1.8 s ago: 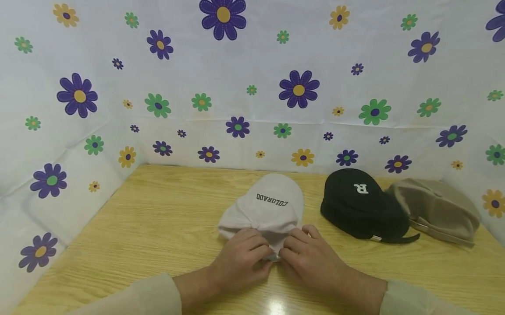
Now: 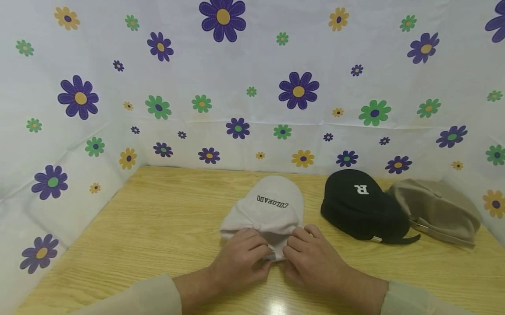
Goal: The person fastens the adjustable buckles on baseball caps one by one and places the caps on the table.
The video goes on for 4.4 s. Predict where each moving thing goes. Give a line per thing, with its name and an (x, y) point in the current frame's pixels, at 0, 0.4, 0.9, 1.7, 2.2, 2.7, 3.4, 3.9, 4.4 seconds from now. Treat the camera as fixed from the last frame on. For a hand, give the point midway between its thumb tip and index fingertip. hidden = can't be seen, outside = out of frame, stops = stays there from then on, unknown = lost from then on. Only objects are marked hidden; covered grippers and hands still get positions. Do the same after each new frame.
right hand: (279, 252) (281, 253) (284, 252) (287, 251) (279, 249) (269, 250) (271, 252) (278, 246) (277, 247)

